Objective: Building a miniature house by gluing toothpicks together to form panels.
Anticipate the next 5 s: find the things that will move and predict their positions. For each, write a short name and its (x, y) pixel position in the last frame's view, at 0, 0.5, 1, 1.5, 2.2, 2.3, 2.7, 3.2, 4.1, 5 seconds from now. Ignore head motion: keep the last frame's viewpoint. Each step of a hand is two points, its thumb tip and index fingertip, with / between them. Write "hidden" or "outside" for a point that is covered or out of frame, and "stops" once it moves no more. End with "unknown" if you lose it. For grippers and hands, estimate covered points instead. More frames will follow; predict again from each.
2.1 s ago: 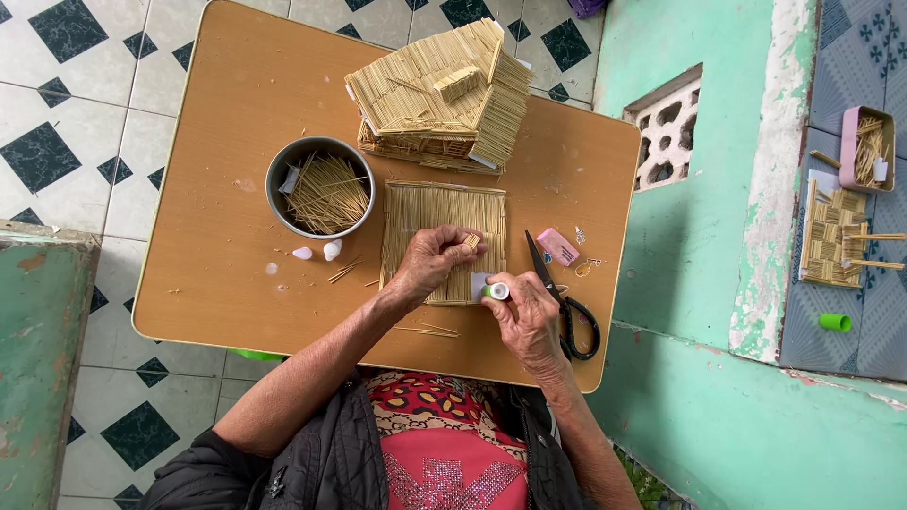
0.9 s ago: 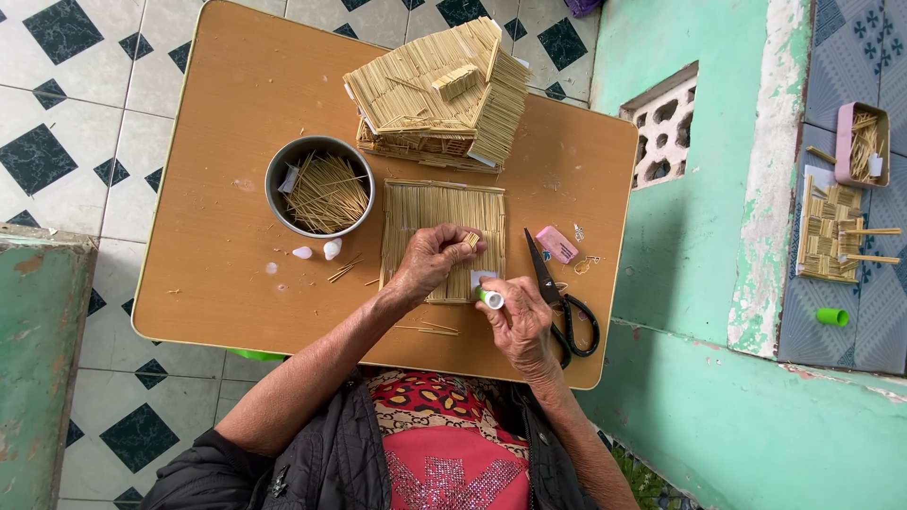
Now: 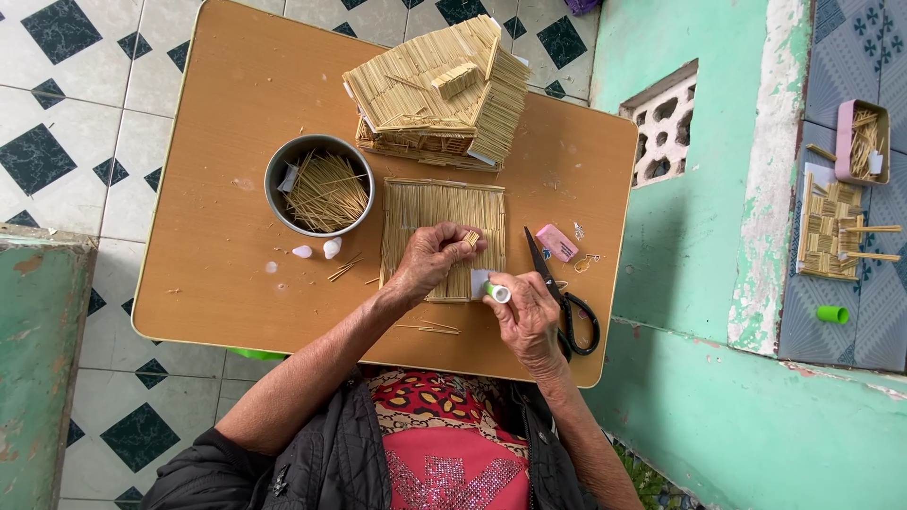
green and white glue stick: (497, 292) (493, 297) (493, 291) (485, 277) (497, 266) (506, 266) (502, 267) (488, 281) (490, 277) (596, 280)
right hand: (484, 296)/(493, 278) (482, 301)/(489, 284) (485, 296)/(491, 279) (478, 281)/(483, 266) (484, 273)/(496, 260) (493, 272)/(504, 261) (490, 273)/(502, 260) (478, 287)/(486, 275) (479, 281)/(490, 268) (608, 283)/(595, 260)

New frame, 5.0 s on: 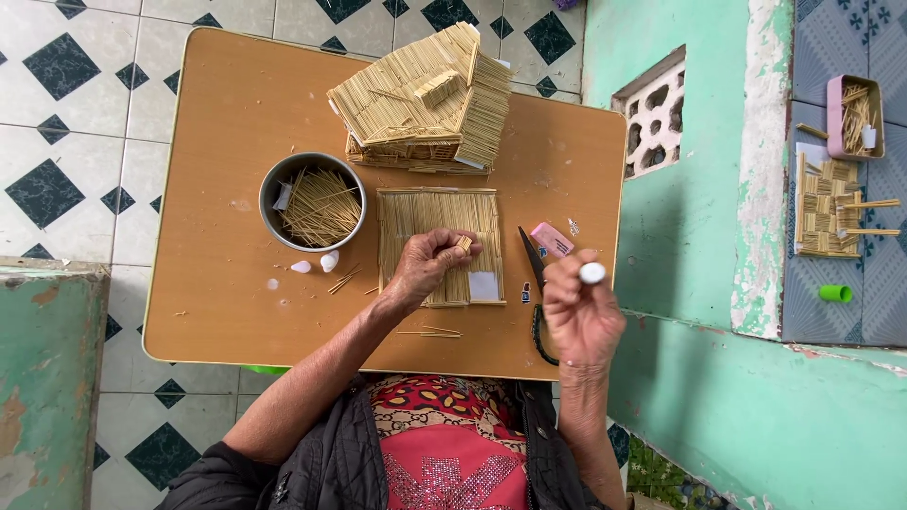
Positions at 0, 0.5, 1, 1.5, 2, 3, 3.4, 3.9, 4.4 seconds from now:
green and white glue stick: (590, 275) (618, 259) (630, 230) (558, 164) (530, 163) stops
bundle of short toothpick pieces: (463, 244) (462, 245) (464, 246) (466, 244) (470, 245) (471, 240) (476, 246) (482, 250) (485, 249)
right hand: (604, 277)/(590, 255) (628, 262)/(615, 244) (617, 238)/(635, 215) (540, 174)/(559, 156) (513, 170)/(528, 155) (474, 254)/(473, 229) (477, 259)/(482, 237) (487, 251)/(489, 252) (493, 246)/(495, 253)

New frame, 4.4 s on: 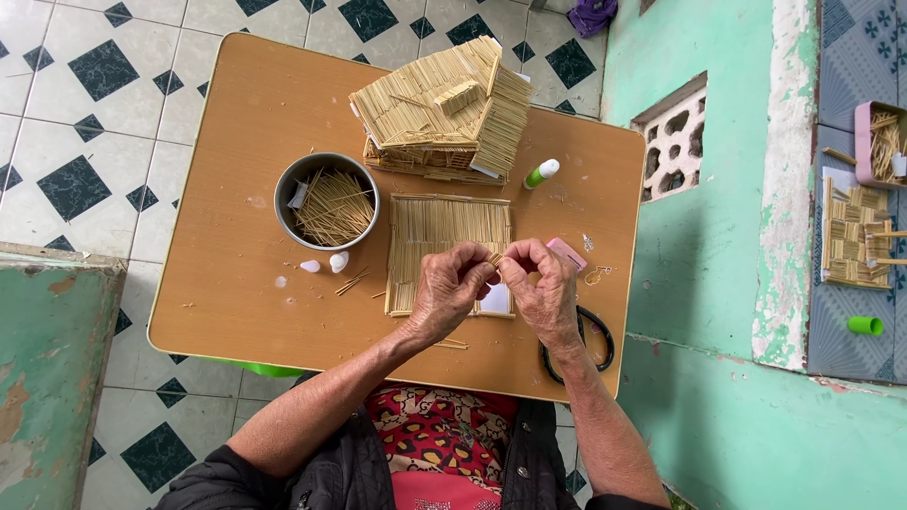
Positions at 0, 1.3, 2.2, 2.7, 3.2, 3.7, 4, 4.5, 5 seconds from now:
bundle of short toothpick pieces: (493, 259) (448, 265) stops
left hand: (493, 263)/(495, 268) (450, 268)/(455, 274) stops
right hand: (502, 256)/(504, 263) (492, 283)/(496, 293) (498, 291)/(493, 293) (484, 298)/(480, 296) (489, 300)/(485, 298) (533, 312)/(527, 304) (502, 317)/(501, 311) stops

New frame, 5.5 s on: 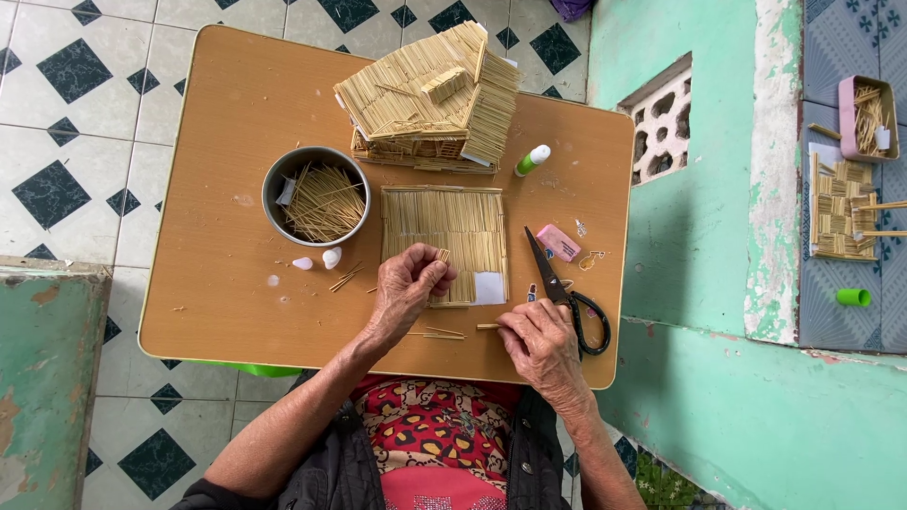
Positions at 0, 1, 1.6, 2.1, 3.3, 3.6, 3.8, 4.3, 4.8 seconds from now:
bundle of short toothpick pieces: (442, 256) (485, 264) (476, 254) (472, 253) (450, 259) stops
left hand: (444, 261)/(448, 268) (483, 269)/(486, 275) (471, 254)/(478, 259) (472, 254)/(476, 260) (452, 264)/(458, 271) stops
right hand: (500, 323)/(499, 322) (487, 263)/(492, 260) (487, 241)/(488, 246) (503, 244)/(502, 251) (493, 269)/(487, 270) (491, 286)/(483, 283) (487, 287)/(479, 286) (481, 293)/(471, 290) (470, 286)/(479, 292)

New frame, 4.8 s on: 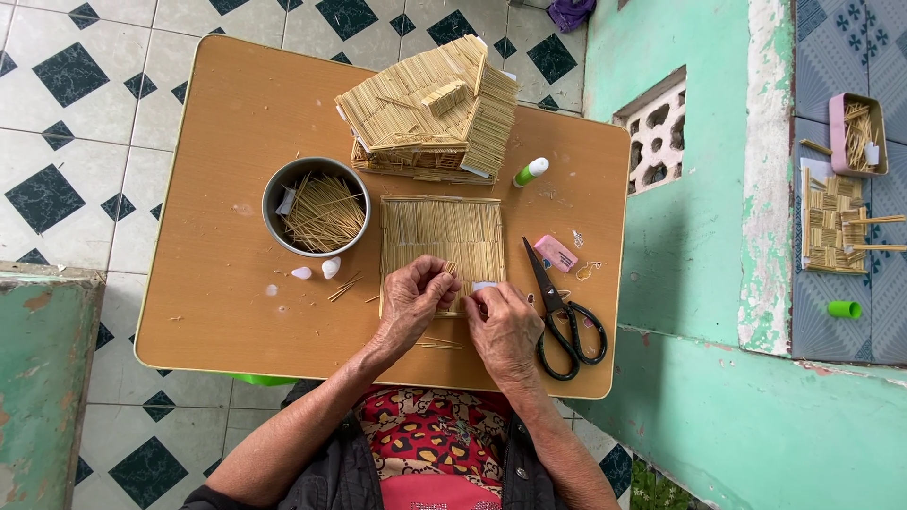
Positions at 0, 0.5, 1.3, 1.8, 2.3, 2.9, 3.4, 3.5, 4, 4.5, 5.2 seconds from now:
bundle of short toothpick pieces: (449, 269) (450, 269) (447, 269) (447, 268) (449, 267) (448, 267) (447, 267) (448, 268) (447, 269) (462, 273) (473, 273)
left hand: (449, 272)/(454, 279) (450, 272)/(456, 279) (449, 272)/(454, 279) (451, 273)/(455, 278) (450, 272)/(455, 279) (450, 273)/(454, 279) (450, 274)/(454, 279) (450, 273)/(454, 280) (450, 272)/(453, 278) (462, 278)/(466, 282) (475, 279)/(478, 285)
right hand: (468, 295)/(477, 301) (469, 299)/(478, 307) (483, 296)/(491, 306) (478, 291)/(486, 300) (486, 306)/(483, 294) (479, 297)/(476, 290) (493, 297)/(489, 289) (486, 302)/(483, 292) (475, 306)/(474, 292) (486, 277)/(483, 276) (500, 294)/(501, 299)

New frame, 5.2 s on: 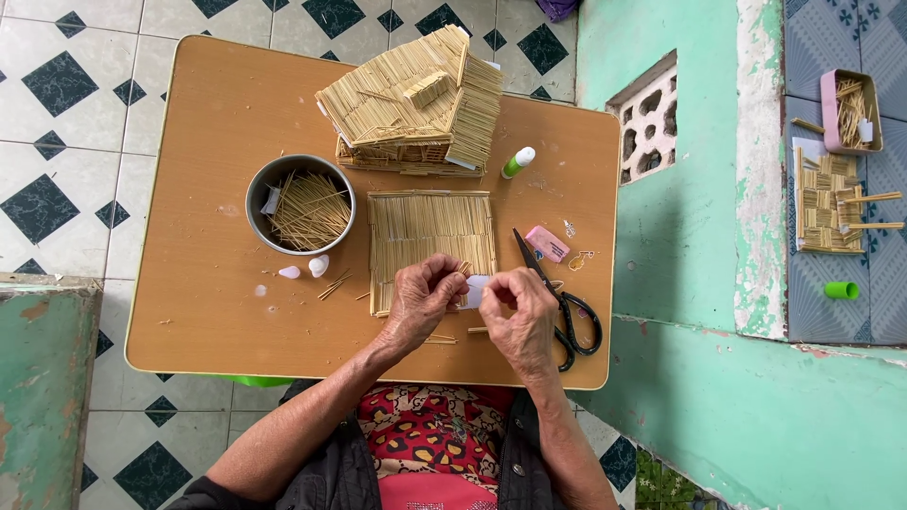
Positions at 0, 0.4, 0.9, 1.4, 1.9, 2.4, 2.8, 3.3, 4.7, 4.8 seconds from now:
left hand: (465, 272)/(467, 278) (456, 263)/(459, 267) (447, 265)/(452, 271) stops
right hand: (489, 286)/(491, 291) (486, 301)/(494, 308) (475, 300)/(486, 308) (472, 299)/(482, 307) (469, 298)/(475, 298) (468, 296)/(470, 296) (472, 290)/(470, 288) (465, 290)/(463, 284) (478, 290)/(471, 283) (481, 290)/(472, 283)

